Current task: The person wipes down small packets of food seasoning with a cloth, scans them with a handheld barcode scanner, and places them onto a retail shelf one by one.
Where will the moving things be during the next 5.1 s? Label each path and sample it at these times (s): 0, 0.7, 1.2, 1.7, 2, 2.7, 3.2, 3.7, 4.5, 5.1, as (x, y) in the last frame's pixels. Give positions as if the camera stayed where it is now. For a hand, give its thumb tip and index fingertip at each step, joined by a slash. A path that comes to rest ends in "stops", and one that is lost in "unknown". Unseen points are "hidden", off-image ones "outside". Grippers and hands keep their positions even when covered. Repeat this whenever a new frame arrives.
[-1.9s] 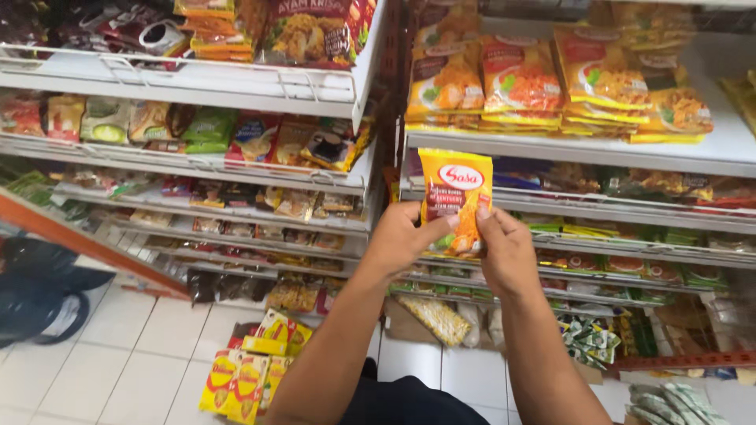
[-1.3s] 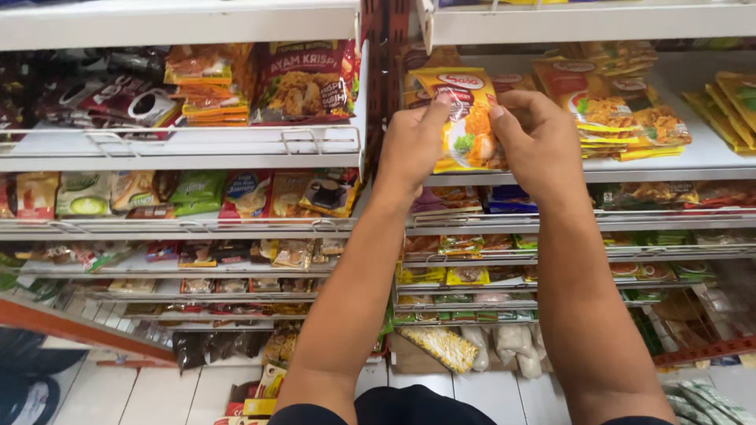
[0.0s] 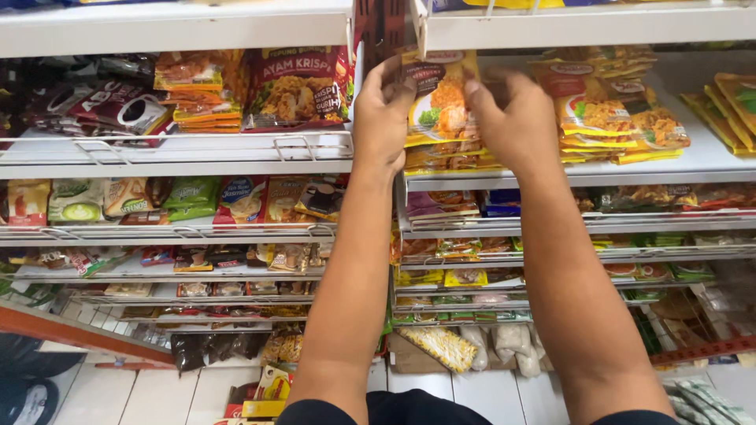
yellow and maroon Sasa seasoning packet: (441, 97) (469, 146) (457, 129) (430, 93) (426, 102) (415, 105) (411, 106) (411, 104) (429, 97) (429, 97)
left hand: (416, 80)/(409, 57) (472, 158)/(476, 134) (442, 127)/(439, 106) (399, 94)/(394, 80) (405, 98)/(402, 85) (392, 98)/(403, 93) (389, 100)/(398, 94) (387, 99)/(391, 92) (391, 133)/(375, 109) (455, 357)/(457, 356)
right hand: (471, 85)/(483, 73) (504, 128)/(504, 131) (486, 107)/(485, 125) (452, 67)/(461, 66) (445, 97)/(452, 79) (423, 103)/(444, 68) (419, 92)/(443, 63) (417, 97)/(437, 72) (462, 166)/(482, 113) (462, 379)/(457, 380)

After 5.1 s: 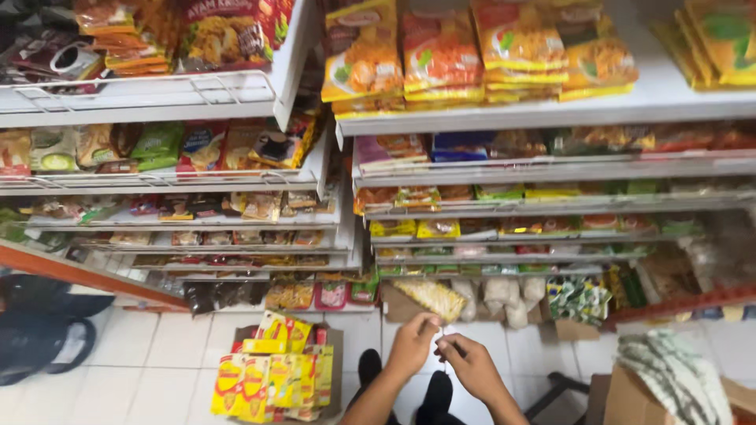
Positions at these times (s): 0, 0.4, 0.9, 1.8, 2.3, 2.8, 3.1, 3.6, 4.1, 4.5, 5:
green and white checked cloth: (673, 373) (673, 373) (673, 373) (673, 373) (673, 373) (673, 373) (673, 373) (740, 363) outside outside outside
left hand: (434, 321)/(438, 322) (481, 371)/(483, 374) outside outside outside outside outside outside outside outside/(631, 420) outside/(571, 413)
right hand: (443, 343)/(439, 344) (503, 383)/(498, 381) outside outside outside outside outside (737, 399)/(732, 391) outside outside outside/(604, 415)

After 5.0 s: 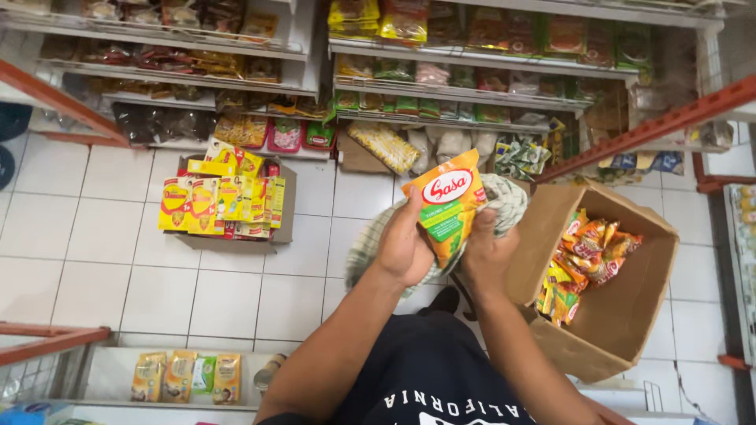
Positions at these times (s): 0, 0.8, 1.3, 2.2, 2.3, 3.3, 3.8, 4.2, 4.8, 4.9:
orange and green Sasa seasoning packet: (448, 205) (420, 200) (409, 215) (471, 214) (490, 230) (535, 225) (558, 223) (570, 243) (568, 230) (572, 205)
green and white checked cloth: (494, 208) (467, 169) (466, 223) (489, 237) (503, 241) (544, 248) (522, 261) (536, 289) (579, 277) (573, 255)
left hand: (413, 189)/(450, 179) (412, 199)/(444, 186) (379, 201)/(409, 188) (462, 212)/(494, 214) (482, 222)/(518, 220) (549, 239)/(574, 239) (534, 210)/(574, 211) (580, 232)/(570, 210) (562, 219)/(568, 208) (565, 221)/(571, 210)
right hand: (487, 209)/(482, 193) (445, 185)/(454, 169) (485, 201)/(465, 198) (481, 270)/(497, 236) (490, 268)/(498, 241) (592, 236)/(581, 232) (549, 300)/(549, 281) (583, 299)/(589, 276) (640, 277)/(640, 262) (613, 277)/(608, 266)

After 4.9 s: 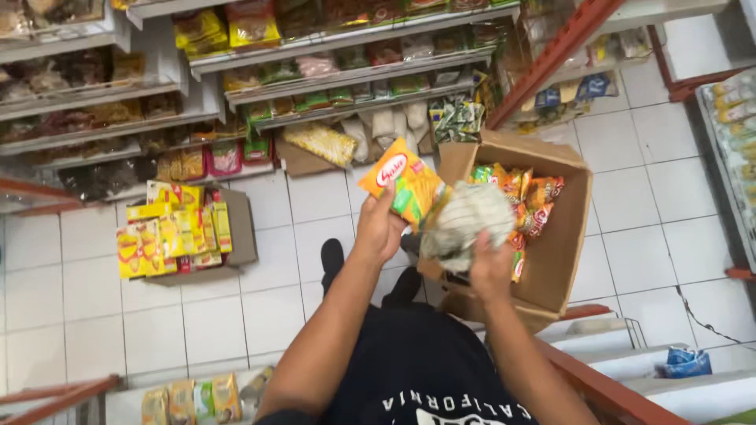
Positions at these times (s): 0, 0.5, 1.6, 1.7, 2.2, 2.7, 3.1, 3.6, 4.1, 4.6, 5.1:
orange and green Sasa seasoning packet: (404, 184) (407, 231) (320, 200) (318, 197) (384, 206) (426, 222) (377, 232) (387, 217) (417, 175) (422, 185) (396, 194)
green and white checked cloth: (468, 226) (449, 230) (429, 118) (449, 111) (481, 180) stops
black handheld barcode scanner: (480, 299) (480, 299) (480, 299) (480, 299) (480, 299) (480, 299) (456, 269) (461, 269) (494, 249) (455, 253) (468, 245)
left hand: (398, 202)/(410, 188) (404, 219)/(414, 208) (304, 192)/(319, 185) (301, 185)/(318, 180) (370, 186)/(386, 189) (423, 217)/(432, 220) (374, 225)/(380, 227) (374, 209)/(385, 207) (406, 173)/(418, 168) (414, 183)/(428, 178) (383, 189)/(396, 183)
right hand: (473, 241)/(473, 231) (427, 222)/(432, 212) (447, 119)/(454, 106) (479, 130)/(487, 119) (444, 245)/(442, 238) (426, 256)/(429, 241) (459, 278)/(466, 273) (458, 280)/(462, 273) (489, 276)/(494, 271) (449, 282)/(461, 261) (464, 272)/(476, 262)

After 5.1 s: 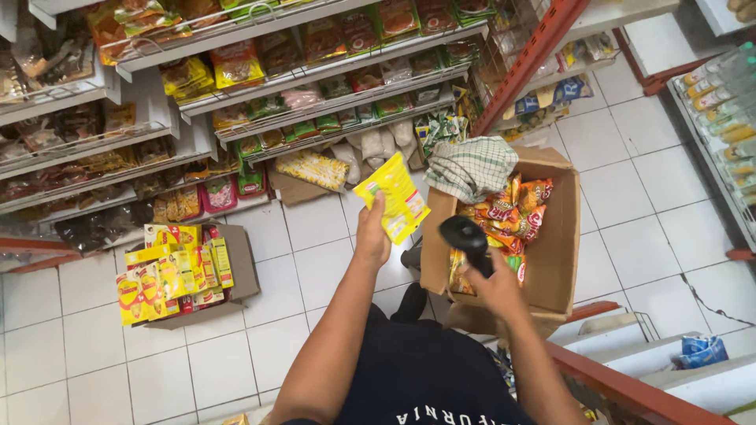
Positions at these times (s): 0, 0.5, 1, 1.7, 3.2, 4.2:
orange and green Sasa seasoning packet: (392, 198) (349, 241) (329, 235) (299, 181) outside outside
black handheld barcode scanner: (468, 242) (469, 273) (466, 299) stops
left hand: (379, 195)/(392, 187) (311, 235)/(342, 217) (305, 237)/(334, 218) (280, 168)/(297, 160) outside outside
right hand: (466, 269)/(478, 258) (466, 286)/(467, 283) (460, 263)/(461, 253) (329, 190)/(325, 178) outside outside

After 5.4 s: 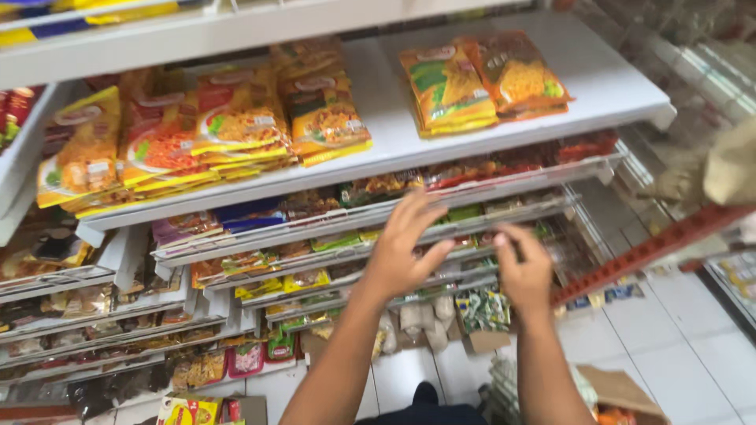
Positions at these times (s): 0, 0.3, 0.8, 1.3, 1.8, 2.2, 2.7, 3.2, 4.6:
green and white checked cloth: (508, 390) (508, 390) (508, 390) (508, 390) (508, 390) (508, 390) (508, 390) (508, 390) outside
left hand: (448, 247)/(441, 212) (406, 369)/(407, 358) outside/(451, 424) outside outside outside outside outside outside
right hand: (502, 245)/(501, 236) (453, 392)/(449, 388) outside outside outside outside outside outside outside/(428, 423)

